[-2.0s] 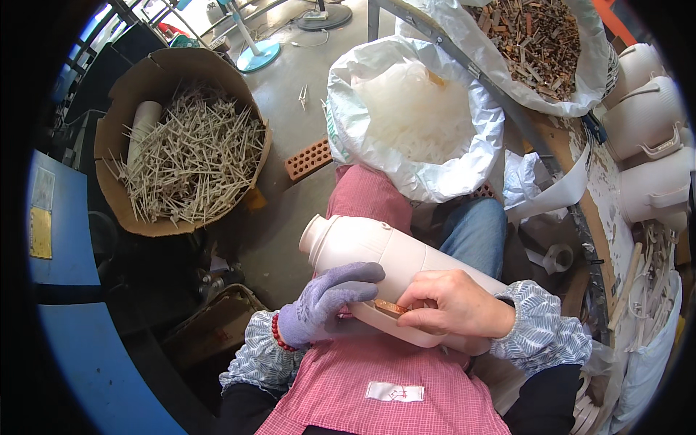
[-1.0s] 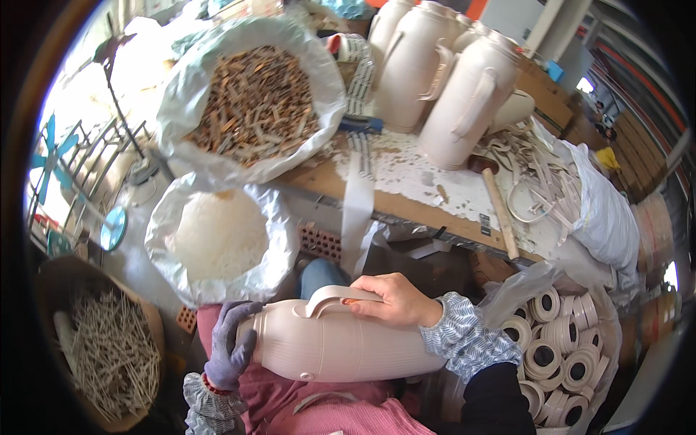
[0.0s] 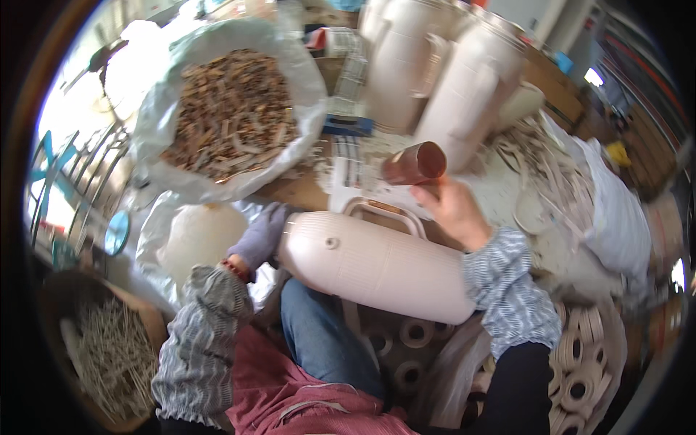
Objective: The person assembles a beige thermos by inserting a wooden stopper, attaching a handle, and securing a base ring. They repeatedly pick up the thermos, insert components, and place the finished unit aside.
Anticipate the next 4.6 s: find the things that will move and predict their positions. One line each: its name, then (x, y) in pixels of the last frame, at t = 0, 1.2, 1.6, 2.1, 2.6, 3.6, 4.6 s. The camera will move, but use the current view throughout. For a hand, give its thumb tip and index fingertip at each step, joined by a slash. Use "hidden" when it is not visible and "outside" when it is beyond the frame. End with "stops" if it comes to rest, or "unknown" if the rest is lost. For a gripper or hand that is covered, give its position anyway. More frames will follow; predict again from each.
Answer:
beige thermos shell: (375, 266) (227, 270) (168, 360) (205, 341) (196, 361) (222, 386) (262, 428)
wooden-handled mallet: (424, 179) (485, 221) stops
round beige threaded base cap: hidden (335, 424) (300, 434) (253, 296) (295, 293) hidden hidden
beige U-shaped carry handle: (533, 212) (533, 212) (533, 212) (533, 212) (533, 212) (531, 209) (189, 340)
copper-coloured handle trim strip: (383, 207) (183, 232) (131, 348) (159, 315) hidden hidden hidden
left hand: (274, 231)/(283, 213) (144, 305)/(165, 305) (137, 407)/(151, 398) (155, 368)/(168, 359) (136, 404)/(128, 384) (203, 366)/(198, 354) (219, 413)/(215, 414)
right hand: (409, 188)/(411, 175) (336, 405)/(312, 392) outside/(296, 430) (266, 324)/(258, 294) (283, 273)/(273, 270) (524, 225)/(524, 213) (270, 384)/(262, 381)

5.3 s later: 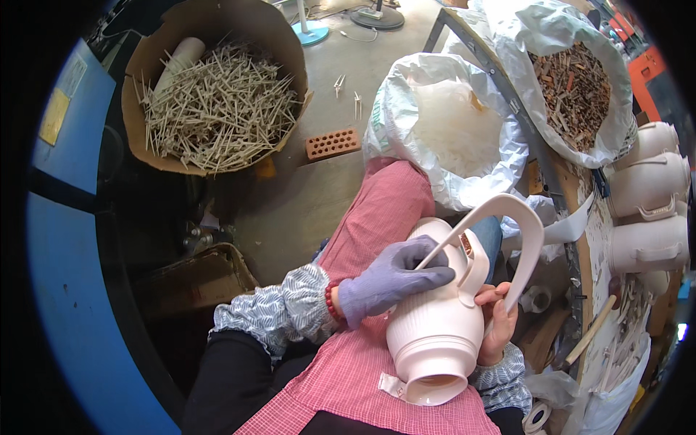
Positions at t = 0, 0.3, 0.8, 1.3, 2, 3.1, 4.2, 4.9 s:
beige thermos shell: (435, 315) (436, 315) (442, 313) (460, 267) (651, 232) (668, 288) stops
beige thermos shell: hidden (207, 326) (207, 326) (207, 326) hidden (387, 173) (275, 147) (499, 182)
beige U-shaped carry handle: (509, 212) (502, 210) (496, 204) (514, 81) (655, 193) hidden hidden hidden
translucent sealing ring: hidden hidden hidden hidden hidden hidden (468, 162) (577, 208)
left hand: (448, 277)/(443, 276) (444, 283)/(447, 277) (449, 276)/(452, 265) (434, 200)/(449, 168) (250, 197)/(245, 196) (254, 138)/(216, 100) (212, 68)/(196, 54) (535, 224)/(572, 203)
right hand: (500, 301)/(497, 287) (503, 305)/(498, 288) (509, 296)/(501, 279) (507, 219)/(506, 208) (662, 255)/(664, 256) (488, 225)/(477, 209) (471, 169)/(473, 165) (583, 214)/(573, 198)

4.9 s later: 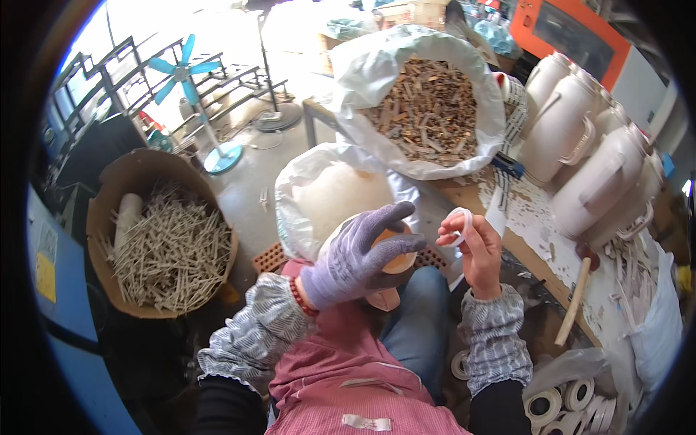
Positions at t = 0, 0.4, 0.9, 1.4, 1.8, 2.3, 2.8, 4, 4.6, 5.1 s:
beige thermos shell: (359, 252) (378, 246) (371, 261) (387, 280) (391, 260) (343, 284) (337, 283) (325, 328) (362, 333) (360, 355)
translucent sealing ring: (458, 226) (430, 238) hidden hidden hidden hidden hidden hidden hidden hidden
small label sticker: hidden hidden hidden hidden (500, 204) (507, 212) (349, 279) hidden hidden hidden
copper-coloured handle trim strip: hidden hidden hidden hidden hidden hidden hidden hidden (431, 135) (353, 271)
left hand: (403, 271)/(417, 240) (428, 271)/(433, 204) (420, 294)/(438, 245) (410, 310)/(441, 281) (345, 204)/(329, 195) (317, 223)/(310, 196) (325, 244)/(329, 223) (314, 279)/(310, 255) (350, 302)/(343, 296) (349, 283)/(349, 265)
right hand: (467, 228)/(450, 220) (435, 253)/(431, 248) (413, 290)/(417, 273) (429, 316)/(422, 309) (506, 199)/(507, 190) (507, 214)/(508, 207) (361, 271)/(364, 270) (339, 272)/(333, 261) (431, 143)/(430, 141) (368, 277)/(360, 265)

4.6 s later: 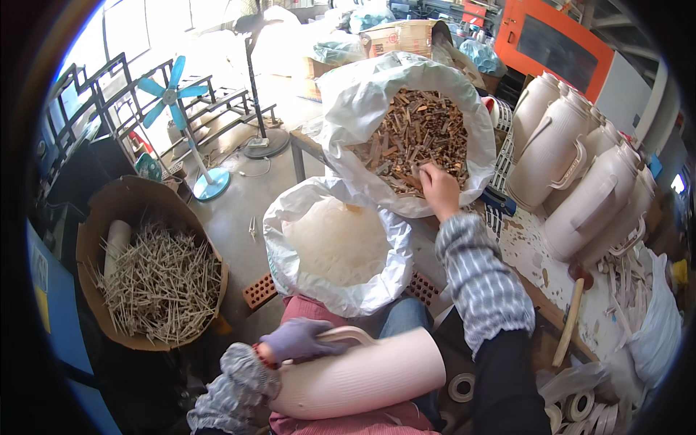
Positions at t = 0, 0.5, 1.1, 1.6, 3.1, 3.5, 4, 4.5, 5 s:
beige thermos shell: (357, 375) (356, 396) (356, 396) (356, 396) (356, 396) (365, 390) (368, 395) (366, 395) (373, 390)
copper-coloured handle trim strip: (416, 170) (343, 316) (352, 348) (351, 324) (363, 270) (358, 332) (353, 342) (352, 346) hidden
left hand: (342, 346)/(334, 338) (340, 327)/(339, 310) (344, 353)/(350, 332) (346, 338)/(347, 320) (350, 309)/(341, 280) (353, 344)/(353, 319) (346, 349)/(348, 337) (347, 359)/(353, 345) (355, 358)/(354, 351)
right hand: (416, 178)/(415, 176) (359, 321)/(350, 311) (359, 347)/(355, 343) (357, 327)/(352, 322) (375, 258)/(374, 256) (369, 333)/(371, 330) (359, 349)/(361, 339) (367, 353)/(366, 345) (414, 221)/(416, 220)

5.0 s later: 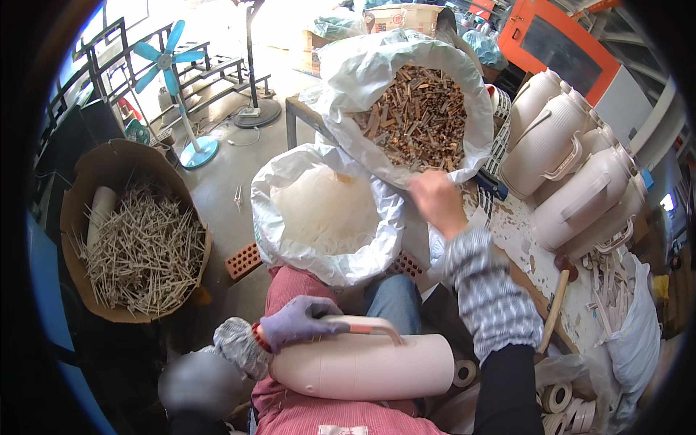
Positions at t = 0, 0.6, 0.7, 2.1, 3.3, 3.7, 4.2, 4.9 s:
beige thermos shell: (361, 364) (360, 350) (361, 350) (334, 356) (410, 315) (405, 286) (394, 290) (353, 342)
round beige threaded base cap: hidden hidden hidden hidden (520, 412) (542, 425) (498, 282) hidden
copper-coloured handle trim strip: hidden (428, 169) (433, 159) (324, 386) (412, 258) (384, 236) (358, 236) hidden
left hand: (345, 329)/(342, 323) (347, 307)/(350, 264) (351, 303)/(350, 255) (312, 400)/(314, 376) (326, 256)/(337, 265) (309, 265)/(325, 278) (287, 283)/(296, 277) (310, 388)/(335, 369)
right hand: (411, 192)/(412, 193) (422, 172)/(425, 170) (424, 168)/(426, 168) (335, 396)/(333, 385) (508, 426)/(518, 403) (537, 421)/(550, 408) (488, 315)/(504, 286) (389, 306)/(385, 306)

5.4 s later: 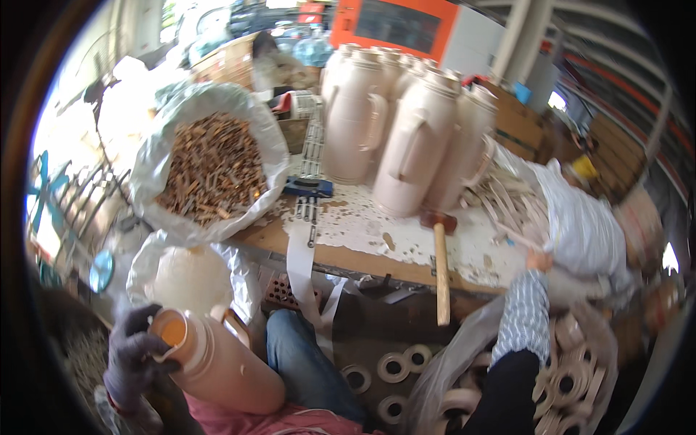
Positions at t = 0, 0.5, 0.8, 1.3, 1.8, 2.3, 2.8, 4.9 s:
beige thermos shell: (221, 364) (242, 391) (240, 395) (233, 417) (214, 416) outside (217, 430) hidden
beige U-shaped carry handle: hidden (524, 226) (541, 217) (250, 193) (211, 311) (209, 336) (215, 331) hidden
left hand: (182, 371)/(163, 351) outside/(235, 430) outside (211, 329)/(195, 278) (190, 383)/(197, 373) (218, 411)/(221, 399) (220, 402)/(224, 398) outside
right hand: (533, 244)/(544, 246) (534, 233)/(530, 234) (527, 213)/(530, 214) (299, 331)/(286, 302) (258, 383)/(250, 376) (264, 381)/(254, 378) (271, 370)/(265, 375) (304, 147)/(302, 139)

